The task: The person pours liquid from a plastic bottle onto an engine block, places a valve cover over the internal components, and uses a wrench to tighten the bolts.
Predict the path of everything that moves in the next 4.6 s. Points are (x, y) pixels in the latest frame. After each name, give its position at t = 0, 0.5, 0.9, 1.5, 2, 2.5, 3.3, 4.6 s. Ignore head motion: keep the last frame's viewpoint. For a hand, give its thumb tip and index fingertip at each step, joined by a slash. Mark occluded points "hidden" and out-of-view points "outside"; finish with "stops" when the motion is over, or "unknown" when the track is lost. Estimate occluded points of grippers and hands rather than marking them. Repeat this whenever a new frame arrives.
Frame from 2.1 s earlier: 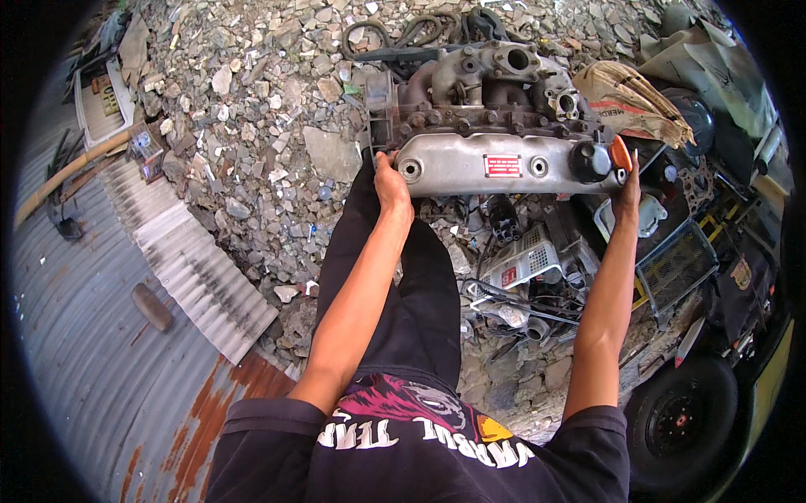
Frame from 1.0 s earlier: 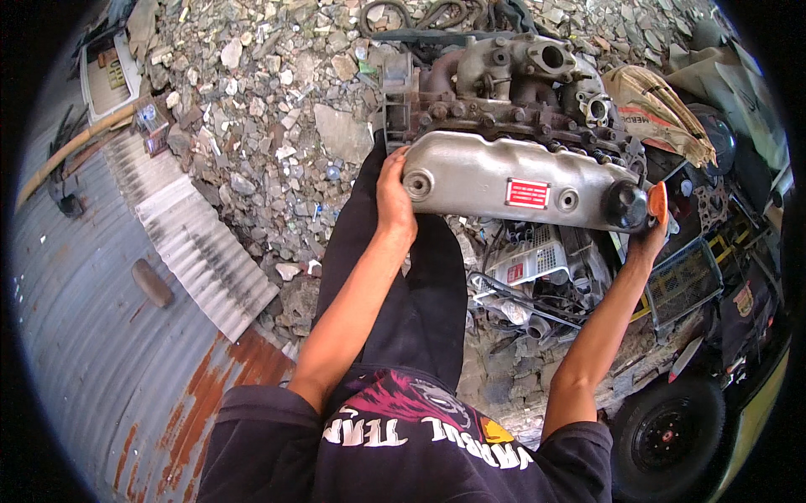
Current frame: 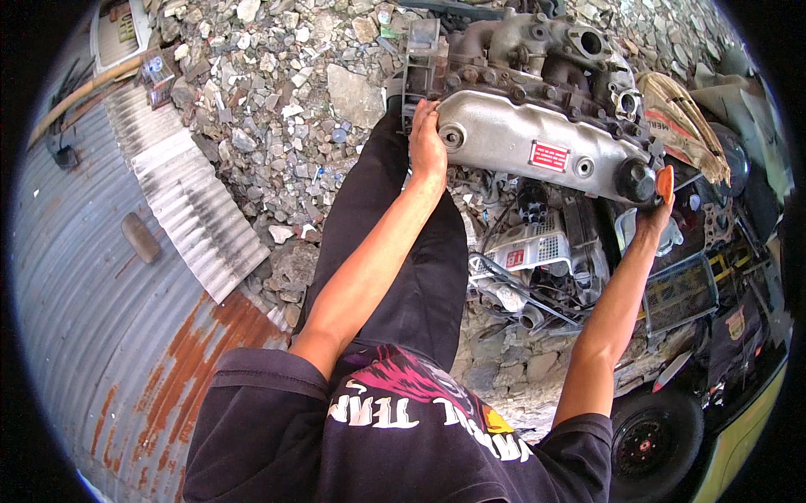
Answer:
left hand: (430, 114)/(439, 101) (426, 110)/(428, 97) (420, 110)/(418, 101) (433, 94)/(428, 96) (487, 126)/(483, 123) (479, 40)/(475, 39) (504, 62)/(529, 69) (517, 62)/(526, 62)
right hand: (671, 188)/(663, 170) (667, 188)/(659, 177) (661, 188)/(652, 181) (578, 226)/(567, 217) (525, 243)/(520, 234) (451, 229)/(455, 218) (379, 156)/(381, 151) (329, 156)/(330, 153)

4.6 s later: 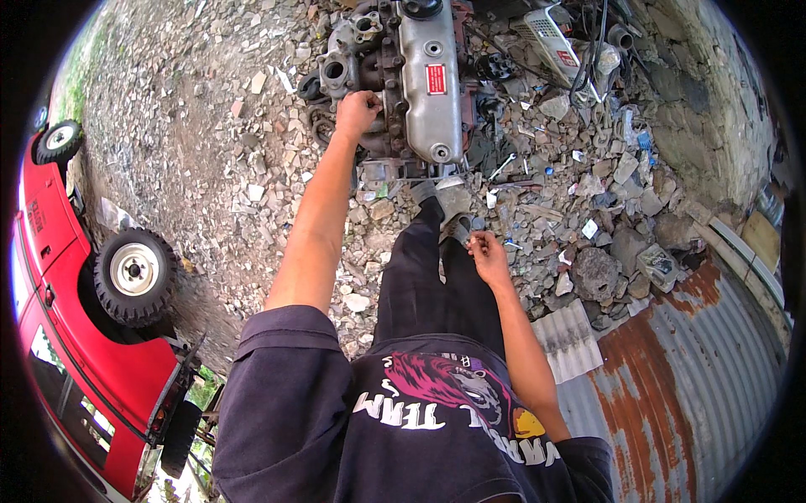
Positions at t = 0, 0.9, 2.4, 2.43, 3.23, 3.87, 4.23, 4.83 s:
small valve cover bolt: hidden hidden (429, 246) (429, 249) hidden hidden (357, 205) (424, 220)
left hand: (378, 109)/(375, 102) (376, 115)/(364, 105) (427, 257)/(423, 253) (426, 257)/(423, 253) (353, 133)/(347, 121) (357, 113)/(354, 118) (351, 194)/(352, 211) (365, 207)/(378, 192)
right hand: (473, 239)/(473, 238) (468, 237)/(468, 236) (436, 246)/(429, 240) (437, 249)/(430, 243) (383, 144)/(399, 136) (373, 141)/(388, 120) (360, 228)/(368, 198) (418, 232)/(436, 210)

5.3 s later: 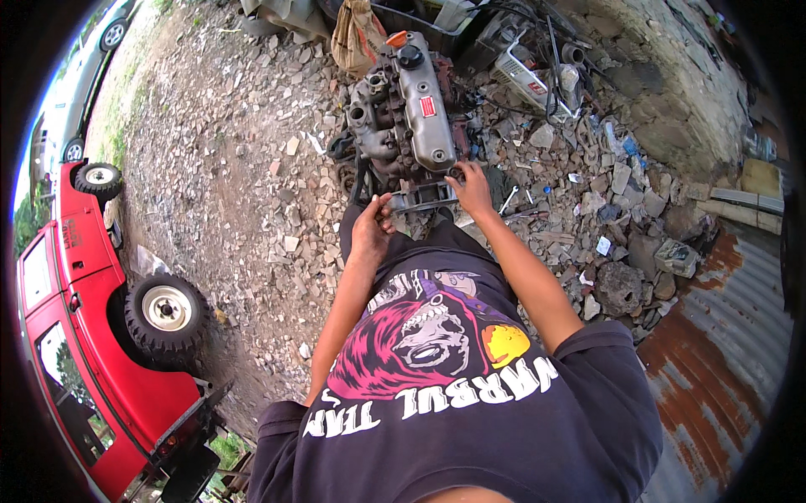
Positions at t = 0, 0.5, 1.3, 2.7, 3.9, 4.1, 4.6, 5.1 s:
small valve cover bolt: (451, 175) (439, 156) stops
left hand: (375, 197)/(388, 195) (370, 202)/(381, 196) (384, 196)/(395, 192) (401, 181)/(405, 185) (428, 170)/(430, 168) (420, 171)/(424, 172) (415, 169)/(421, 171) (410, 170)/(417, 173)
right hand: (448, 177)/(457, 165) (439, 163)/(445, 152) (430, 162)/(455, 148) (439, 162)/(443, 152) (446, 162)/(442, 155) stops

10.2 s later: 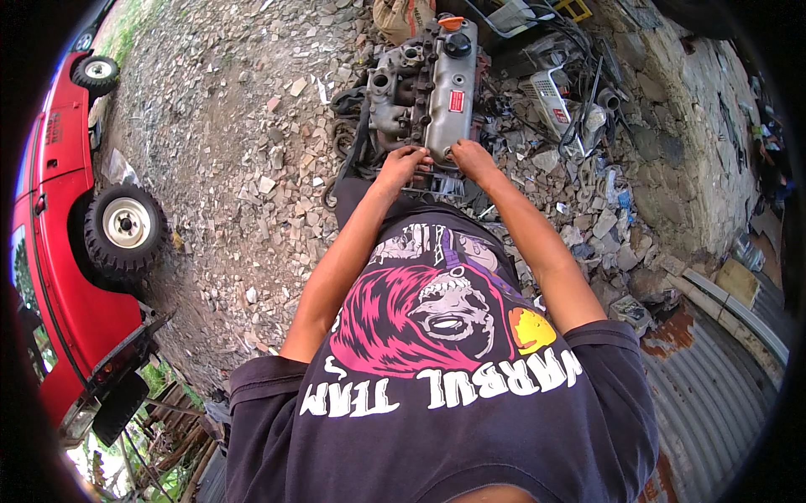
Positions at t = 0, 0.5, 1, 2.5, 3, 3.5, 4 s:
left hand: (424, 149)/(428, 154) (422, 149)/(427, 154) (422, 151)/(427, 155) (431, 161)/(435, 165) (428, 163)/(431, 165) (396, 187)/(401, 188) (397, 264)/(399, 267)
right hand: (452, 157)/(457, 153) (448, 155)/(459, 152) (450, 158)/(460, 151) (445, 165)/(456, 156) (436, 163)/(456, 152) (419, 180)/(430, 186) (442, 276)/(444, 277)

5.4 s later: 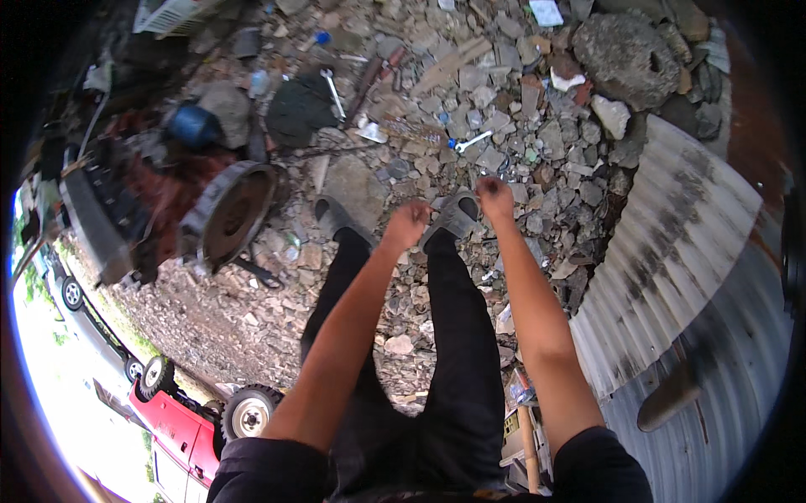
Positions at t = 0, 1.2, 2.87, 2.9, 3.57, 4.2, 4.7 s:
small silver wrench: (474, 141) (472, 153) (113, 272) (115, 274) (146, 281) (131, 290) (111, 272)
left hand: (419, 211)/(418, 205) (308, 196)/(309, 183) (138, 314)/(138, 300) (139, 314)/(136, 300) (149, 297)/(149, 283) (123, 294)/(126, 283) (144, 275)/(142, 262)
right hand: (472, 181)/(476, 182) (450, 148)/(458, 148) (120, 265)/(123, 262) (120, 265)/(124, 263) (158, 292)/(170, 291) (137, 286)/(145, 275) (110, 258)/(115, 244)

